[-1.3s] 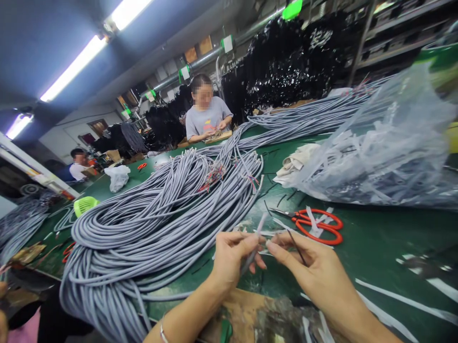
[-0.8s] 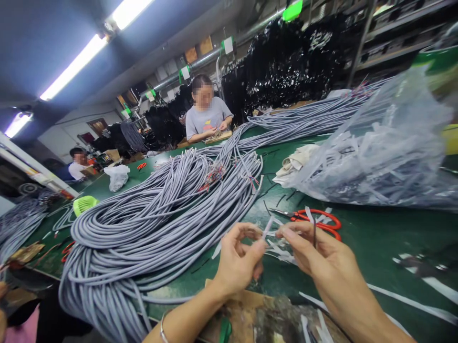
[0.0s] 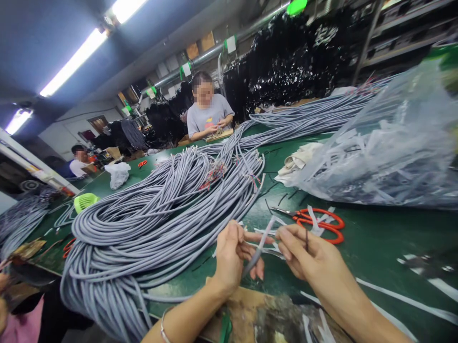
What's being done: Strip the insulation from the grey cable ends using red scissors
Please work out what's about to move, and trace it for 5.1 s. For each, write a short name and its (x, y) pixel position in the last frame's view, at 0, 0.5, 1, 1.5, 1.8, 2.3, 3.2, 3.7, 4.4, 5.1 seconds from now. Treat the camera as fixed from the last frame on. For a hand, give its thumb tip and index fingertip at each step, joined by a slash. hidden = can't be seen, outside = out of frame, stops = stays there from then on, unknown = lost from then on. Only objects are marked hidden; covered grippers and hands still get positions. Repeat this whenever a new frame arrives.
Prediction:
grey cable: (258, 253) (259, 241) (259, 238) (279, 263) (263, 241) (263, 253) (263, 249) (255, 243) (258, 244) (275, 263)
thin dark pick tool: (306, 240) (289, 214) (284, 237) hidden hidden hidden hidden (287, 252) (296, 253) hidden
left hand: (235, 221)/(240, 240) (265, 231)/(274, 243) (265, 233)/(277, 236) (288, 256)/(301, 257) (270, 233)/(281, 254) (269, 250)/(276, 255) (269, 255)/(266, 269) (262, 245)/(262, 223) (259, 233)/(263, 246) (267, 263)/(270, 272)
right hand: (275, 227)/(277, 240) (292, 223)/(286, 228) (281, 248)/(268, 254) (308, 226)/(295, 236) (300, 240)/(278, 234) (293, 235)/(280, 242) (292, 230)/(288, 241) (267, 246)/(260, 239) (271, 244)/(301, 270) (284, 238)/(296, 263)

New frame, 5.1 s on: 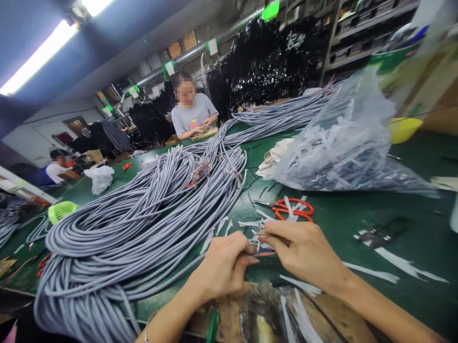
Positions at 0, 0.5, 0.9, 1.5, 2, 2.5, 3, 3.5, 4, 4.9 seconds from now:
red-handled scissors: (286, 208) (286, 208) (286, 208) (282, 209) (266, 238) (274, 247) (288, 237) (284, 236) stops
grey cable: (256, 252) (243, 239) (230, 235) (240, 233) (219, 234) (232, 248) (250, 232) (231, 239) (229, 240) (233, 241)
left hand: (249, 254)/(253, 262) (243, 233)/(248, 245) (233, 222)/(235, 236) (242, 234)/(244, 228) (220, 236)/(227, 252) (234, 240)/(243, 259) (252, 233)/(255, 246) (226, 214)/(229, 228) (226, 216)/(224, 228) (236, 223)/(231, 230)
right hand: (263, 228)/(274, 250) (252, 227)/(281, 240) (245, 233)/(260, 249) (304, 214)/(292, 211) (252, 244)/(258, 239) (251, 240)/(283, 248) (248, 228)/(270, 233) (248, 224)/(267, 232) (248, 224)/(267, 232) (254, 224)/(269, 232)

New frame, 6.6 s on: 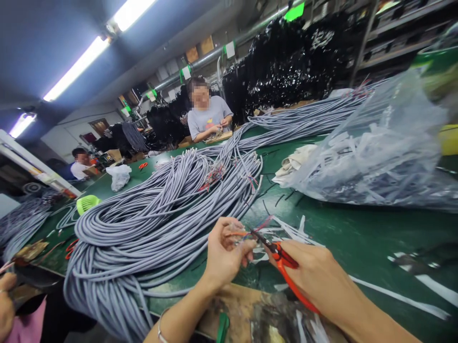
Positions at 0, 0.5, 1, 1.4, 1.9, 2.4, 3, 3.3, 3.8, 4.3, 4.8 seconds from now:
red-handled scissors: (281, 260) (324, 230) (304, 246) (338, 243) (344, 232) stops
grey cable: (242, 242) outside hidden hidden hidden hidden hidden hidden hidden hidden hidden
grey cable: hidden hidden hidden (231, 222) (240, 212) (288, 223) (296, 233) (290, 227) (286, 225) (293, 228) (285, 221)
thin dark pick tool: hidden hidden hidden hidden hidden hidden (377, 227) (327, 200) hidden hidden hidden
left hand: (258, 238)/(241, 231) outside (219, 342)/outside (230, 221)/(231, 220) (250, 206)/(251, 205) (286, 222)/(293, 222) (294, 231)/(310, 247) (291, 229)/(301, 223) (287, 227)/(294, 219) (291, 229)/(296, 230) (282, 224)/(288, 224)
right hand: (274, 247)/(277, 261) (300, 221)/(297, 224) (285, 232)/(282, 236) (314, 226)/(315, 237) (293, 241)/(288, 247) (307, 203)/(300, 209) (308, 215)/(311, 222) (316, 207)/(311, 203) (308, 224)/(301, 234) (308, 229)/(303, 236) (312, 226)/(309, 232)

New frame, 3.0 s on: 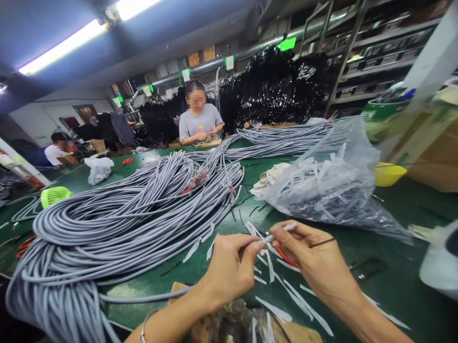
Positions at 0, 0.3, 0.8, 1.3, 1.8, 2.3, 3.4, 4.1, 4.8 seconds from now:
grey cable: (259, 244) (255, 238) (252, 235) (257, 239) (252, 231) (256, 236) stops
thin dark pick tool: (319, 243) (287, 216) hidden hidden hidden hidden hidden hidden hidden
left hand: (258, 242)/(269, 257) (256, 240)/(265, 235) (252, 237)/(259, 230) (255, 239)/(261, 240) (249, 234)/(254, 235) (252, 240)/(257, 239) (248, 240)/(254, 241) (246, 239)/(253, 243) (253, 238)/(256, 242)
right hand: (269, 229)/(272, 234) (277, 221)/(275, 217) (269, 237)/(264, 245) (269, 241)/(264, 247) (272, 238)/(270, 243) (268, 239)/(263, 248) (267, 238)/(265, 246) (263, 247)/(257, 257) (268, 234)/(265, 247)

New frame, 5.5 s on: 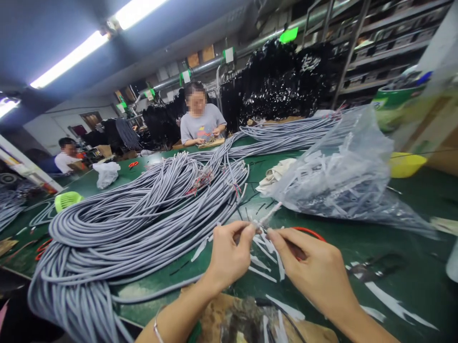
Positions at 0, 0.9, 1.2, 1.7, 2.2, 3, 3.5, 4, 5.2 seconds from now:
grey cable: (256, 227) (255, 227) (257, 228) (257, 228) (262, 233) (250, 224) (255, 228) (246, 226) (257, 229)
left hand: (252, 225)/(261, 239) (250, 223)/(259, 236) (255, 224)/(266, 239) (253, 225)/(262, 241) (256, 234)/(266, 236) (248, 220)/(258, 235) (253, 225)/(266, 241) (247, 221)/(254, 233) (265, 229)/(261, 233)
right hand: (274, 230)/(271, 244) (275, 229)/(272, 237) (272, 230)/(271, 243) (270, 232)/(268, 246) (274, 237)/(269, 246) (271, 231)/(269, 239) (275, 230)/(272, 237) (266, 260)/(263, 270) (274, 230)/(267, 237)

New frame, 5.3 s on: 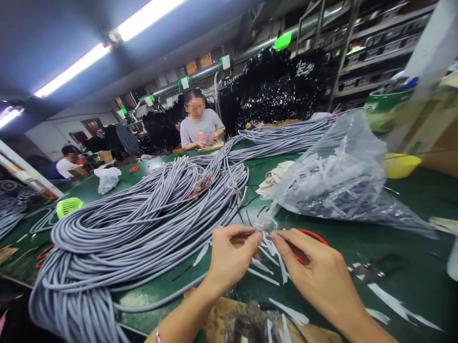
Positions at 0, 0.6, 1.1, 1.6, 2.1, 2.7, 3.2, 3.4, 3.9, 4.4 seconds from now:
grey cable: (260, 232) (267, 242) (271, 237) (276, 237) (274, 241) (268, 248) (268, 253) (258, 236) (268, 240) (264, 240)
thin dark pick tool: hidden hidden hidden hidden hidden hidden hidden (331, 222) (288, 234) (290, 240)
left hand: (267, 233)/(263, 236) (262, 242)/(270, 241) (264, 247)/(274, 238) (262, 248)/(280, 240) (266, 252)/(279, 242) (277, 268)/(270, 277) (262, 253)/(270, 260) (267, 237)/(264, 237) (275, 239)/(252, 237) (278, 248)/(257, 226)
right hand: (275, 233)/(268, 241) (282, 237)/(283, 258) (283, 233)/(287, 255) (285, 231)/(284, 249) (285, 232)/(287, 253) (284, 226)/(294, 251) (293, 233)/(291, 251) (301, 216)/(306, 218) (266, 238)/(265, 244) (269, 237)/(267, 238)

